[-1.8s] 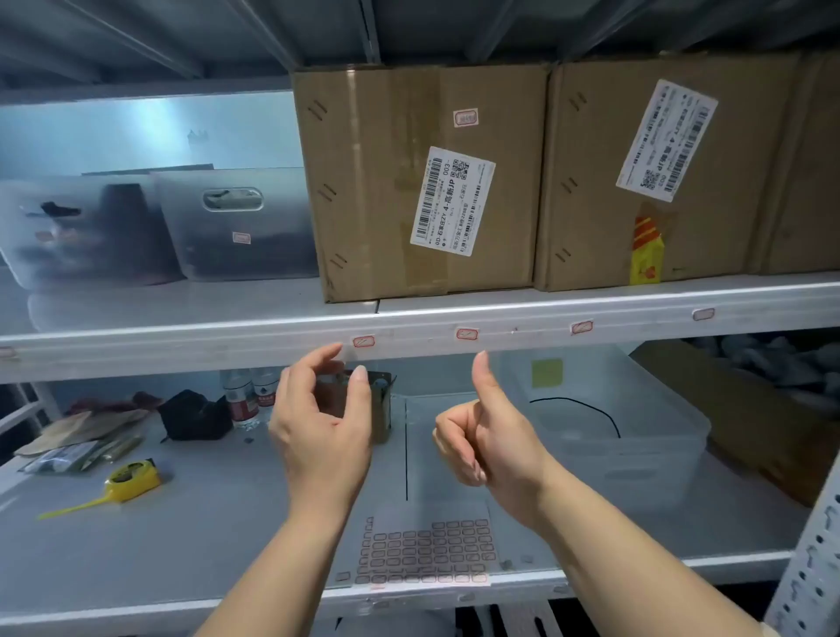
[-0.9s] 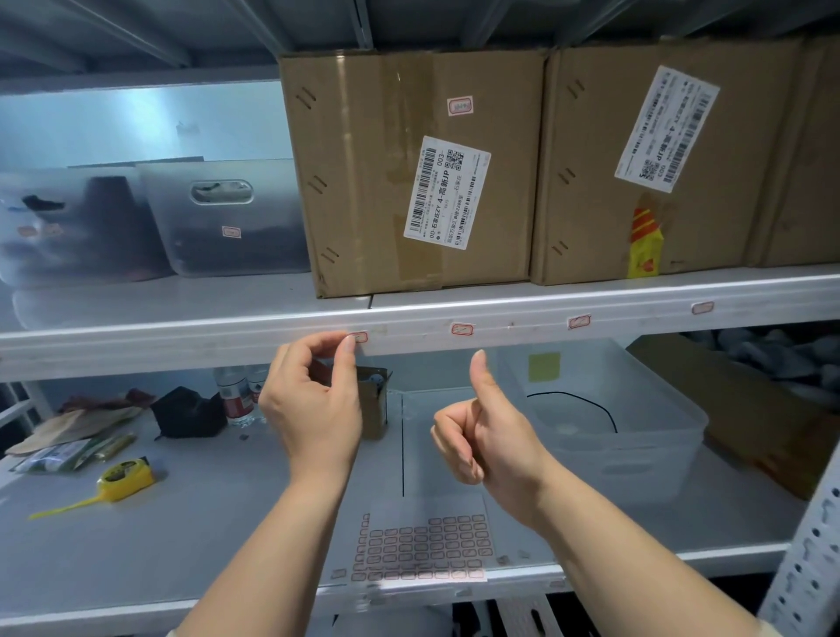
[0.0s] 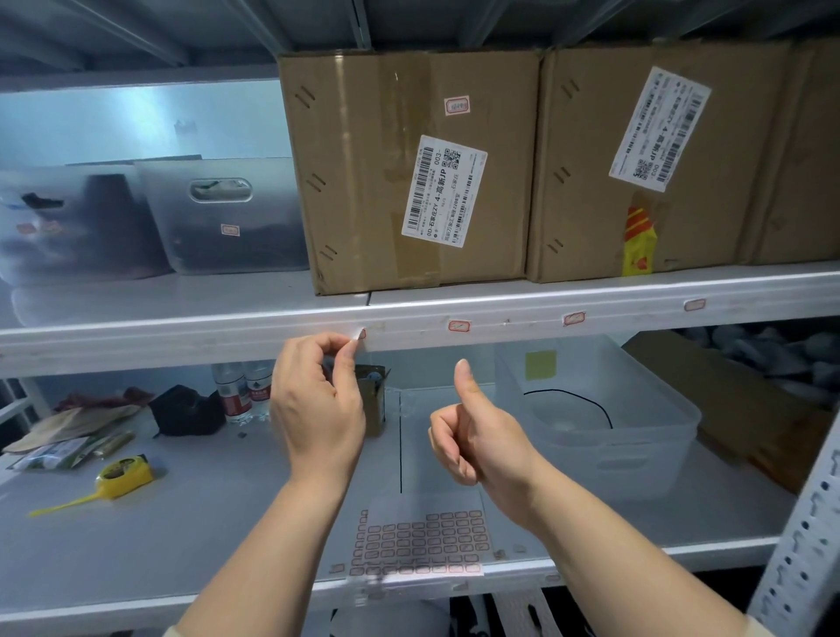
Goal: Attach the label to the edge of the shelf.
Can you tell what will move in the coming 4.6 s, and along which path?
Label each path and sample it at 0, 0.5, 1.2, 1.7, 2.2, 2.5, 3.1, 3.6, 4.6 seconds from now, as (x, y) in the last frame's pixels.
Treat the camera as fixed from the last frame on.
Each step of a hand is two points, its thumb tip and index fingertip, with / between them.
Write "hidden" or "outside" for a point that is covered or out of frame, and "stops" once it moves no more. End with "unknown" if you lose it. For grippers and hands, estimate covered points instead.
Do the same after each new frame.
small red-bordered label: (361, 335) (419, 365) (452, 376) (470, 379) (475, 383) (479, 383) (477, 381) (484, 377) (493, 372)
small red-bordered label: (458, 326) (458, 326) (458, 326) (458, 326) (458, 326) (461, 326) (463, 328) (469, 334) (494, 366)
left hand: (346, 341)/(345, 350) (395, 368)/(400, 371) (436, 371)/(439, 374) (449, 348)/(444, 323) (450, 331)/(453, 323) (453, 322)/(456, 327) (460, 327)/(454, 339) (458, 341)/(458, 352) (480, 367)/(479, 377)
right hand: (456, 359)/(454, 457) (434, 372)/(420, 407) (456, 374)/(454, 380) (474, 375)/(475, 382) (479, 380)/(480, 385) (483, 380)/(484, 387) (484, 380)/(483, 386) (491, 376)/(489, 379) (495, 370)/(499, 366)

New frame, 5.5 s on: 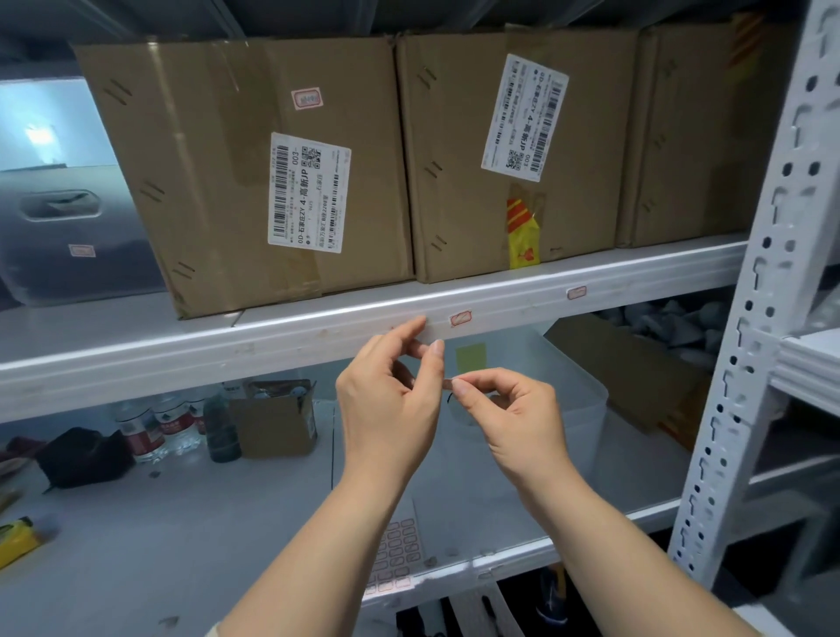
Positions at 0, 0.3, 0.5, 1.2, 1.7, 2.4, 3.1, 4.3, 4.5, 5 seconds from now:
small red-bordered label: (448, 384) (467, 382) (466, 383) (472, 380) (472, 379) (477, 377) (455, 389) (493, 386) (530, 386) (580, 383)
small red-bordered label: (461, 318) (461, 318) (461, 318) (463, 316) (464, 318) (466, 344) (453, 386) hidden hidden hidden
left hand: (433, 341)/(430, 316) (452, 334)/(446, 314) (456, 323)/(450, 314) (458, 313)/(453, 323) (459, 318)/(453, 330) (453, 350)/(453, 360) (450, 391)/(443, 399) (478, 377)/(478, 379) (527, 348)/(525, 325) (579, 315)/(564, 290)
right hand: (453, 379)/(453, 383) (473, 379)/(471, 380) (475, 378)/(474, 379) (483, 377)/(481, 379) (480, 377)/(478, 379) (486, 374)/(483, 376) (462, 390)/(461, 390) (503, 386)/(503, 385) (530, 384)/(531, 380) (577, 384)/(580, 384)

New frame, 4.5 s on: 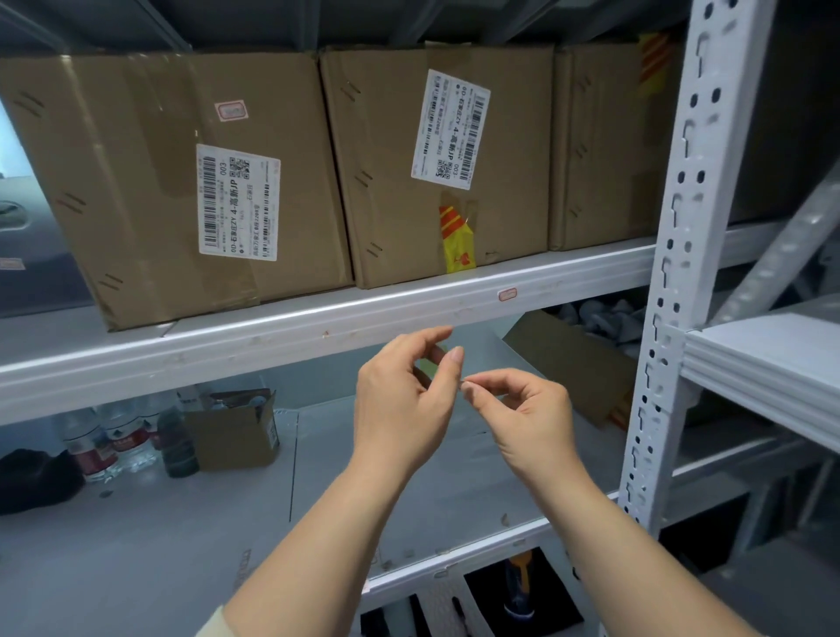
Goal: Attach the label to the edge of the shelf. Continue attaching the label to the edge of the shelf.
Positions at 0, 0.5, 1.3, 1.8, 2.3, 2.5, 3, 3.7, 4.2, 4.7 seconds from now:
small red-bordered label: (463, 385) (513, 380) (508, 379) (507, 377) (507, 378) (507, 377) (504, 381) (391, 410) (336, 436) (272, 469)
small red-bordered label: (508, 294) (508, 294) (511, 293) (512, 293) (513, 295) (514, 295) (509, 321) (389, 408) hidden hidden
left hand: (455, 349)/(454, 326) (506, 315)/(494, 292) (509, 286)/(501, 297) (507, 290)/(494, 304) (507, 295)/(497, 310) (508, 295)/(497, 309) (497, 322)/(492, 334) (375, 412)/(380, 414) (328, 438)/(324, 446) (268, 473)/(260, 467)
right hand: (464, 383)/(464, 380) (511, 381)/(514, 381) (517, 379)/(517, 378) (515, 377)/(516, 375) (515, 379)/(516, 377) (512, 376)/(516, 376) (511, 381)/(513, 381) (402, 411)/(400, 404) (346, 434)/(341, 416) (284, 466)/(282, 471)

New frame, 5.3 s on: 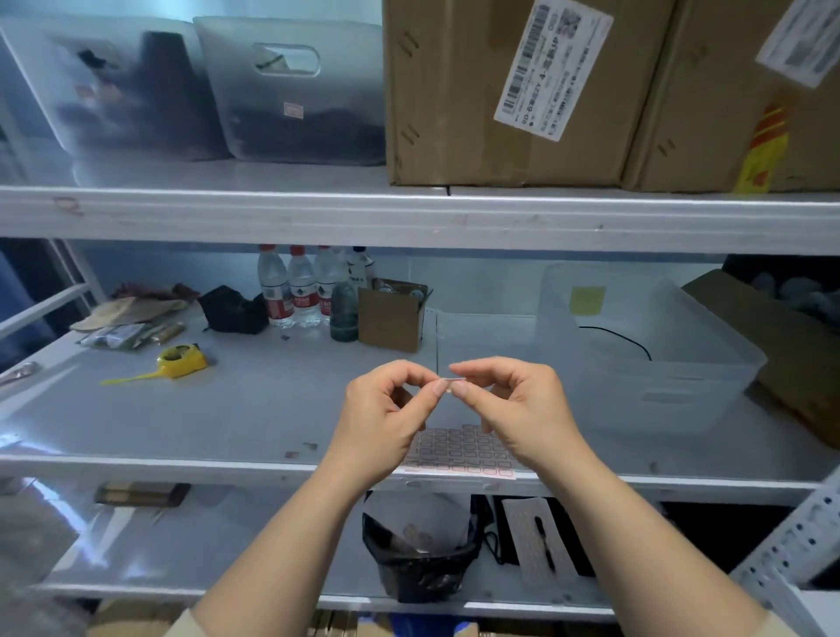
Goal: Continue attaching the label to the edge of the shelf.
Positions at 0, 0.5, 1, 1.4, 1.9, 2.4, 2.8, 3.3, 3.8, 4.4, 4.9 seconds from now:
small red-bordered label: (450, 381) (426, 438) (448, 481) (451, 486) (448, 486) (450, 483) (451, 485) (456, 488) (460, 489) (477, 489) (499, 491)
small red-bordered label: hidden hidden (411, 485) (411, 485) (411, 485) (411, 484) (413, 485) (415, 486) (433, 489) (471, 490) hidden
left hand: (441, 382)/(441, 392) (418, 436)/(419, 443) (390, 498)/(391, 487) (400, 494)/(396, 480) (407, 490)/(405, 484) (406, 484)/(407, 489) (410, 487)/(411, 492) (414, 491)/(413, 499) (428, 494)/(424, 494) (470, 496)/(473, 485) (494, 494)/(494, 492)
right hand: (453, 382)/(452, 366) (430, 435)/(428, 439) (451, 481)/(450, 481) (453, 486)/(452, 484) (451, 485)/(450, 483) (454, 482)/(453, 480) (454, 484)/(454, 482) (458, 488)/(459, 489) (462, 489)/(462, 490) (481, 488)/(480, 462) (498, 495)/(499, 486)

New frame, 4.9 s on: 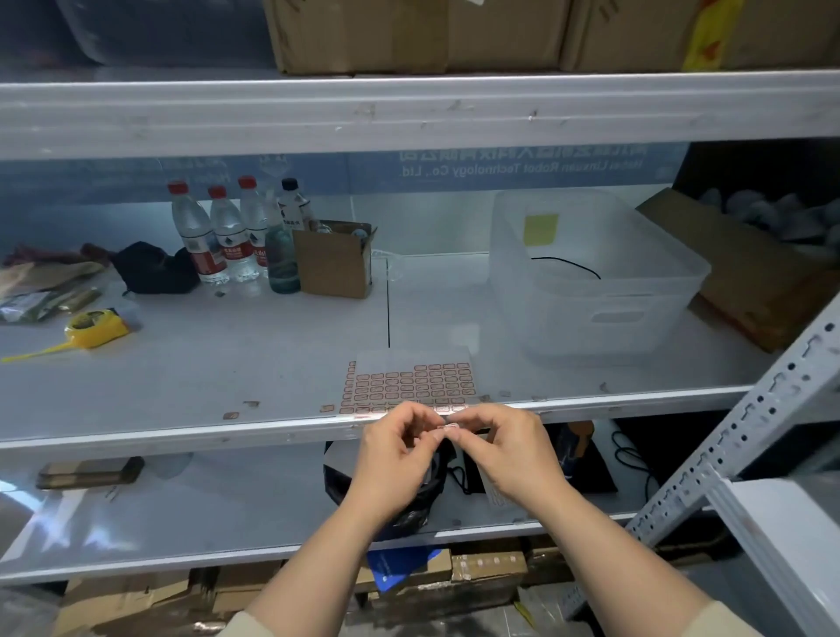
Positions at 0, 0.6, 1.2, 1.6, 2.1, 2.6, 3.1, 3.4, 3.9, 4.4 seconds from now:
small red-bordered label: (446, 426) (460, 443) (471, 430) (479, 429) (482, 427) (487, 428) (493, 429) (495, 431) (490, 436) (481, 426)
small red-bordered label: hidden (444, 424) (444, 424) (444, 424) (447, 424) (448, 425) (450, 426) (451, 426) (461, 436) (476, 425)
left hand: (442, 429)/(441, 426) (434, 442)/(436, 436) (429, 429)/(426, 419) (436, 424)/(432, 420) (437, 422)/(438, 424) (438, 421)/(441, 427) (443, 424)/(447, 431) (445, 426)/(449, 436) (456, 437)/(455, 444) (471, 434)/(473, 429)
right hand: (446, 429)/(448, 420) (459, 440)/(469, 450) (472, 429)/(478, 438) (479, 429)/(487, 437) (482, 427)/(491, 435) (485, 428)/(495, 436) (492, 429)/(502, 438) (493, 432)/(503, 441) (489, 435)/(496, 442) (481, 426)/(485, 427)

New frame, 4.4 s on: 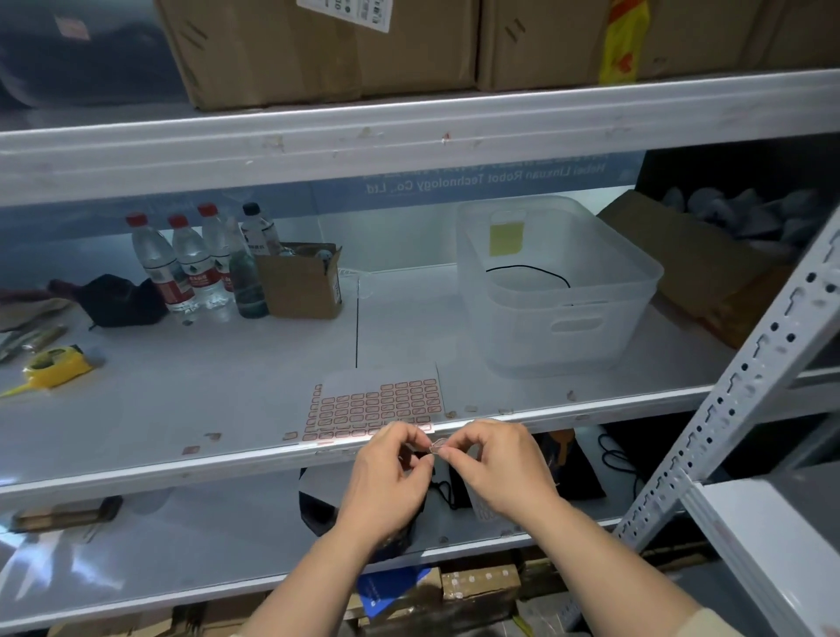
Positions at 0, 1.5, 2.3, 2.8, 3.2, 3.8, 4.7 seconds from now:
small red-bordered label: (438, 448) (437, 446) (470, 461) (517, 460) (536, 461) (537, 459) (537, 452)
left hand: (430, 457)/(430, 451) (438, 451)/(437, 444) (460, 462)/(463, 463) (490, 452)/(486, 429) (500, 450)/(493, 427) (500, 432)/(496, 433) (510, 446)/(511, 448)
right hand: (438, 447)/(443, 448) (441, 449)/(447, 452) (468, 469)/(468, 459) (520, 461)/(520, 465) (538, 461)/(538, 462) stops

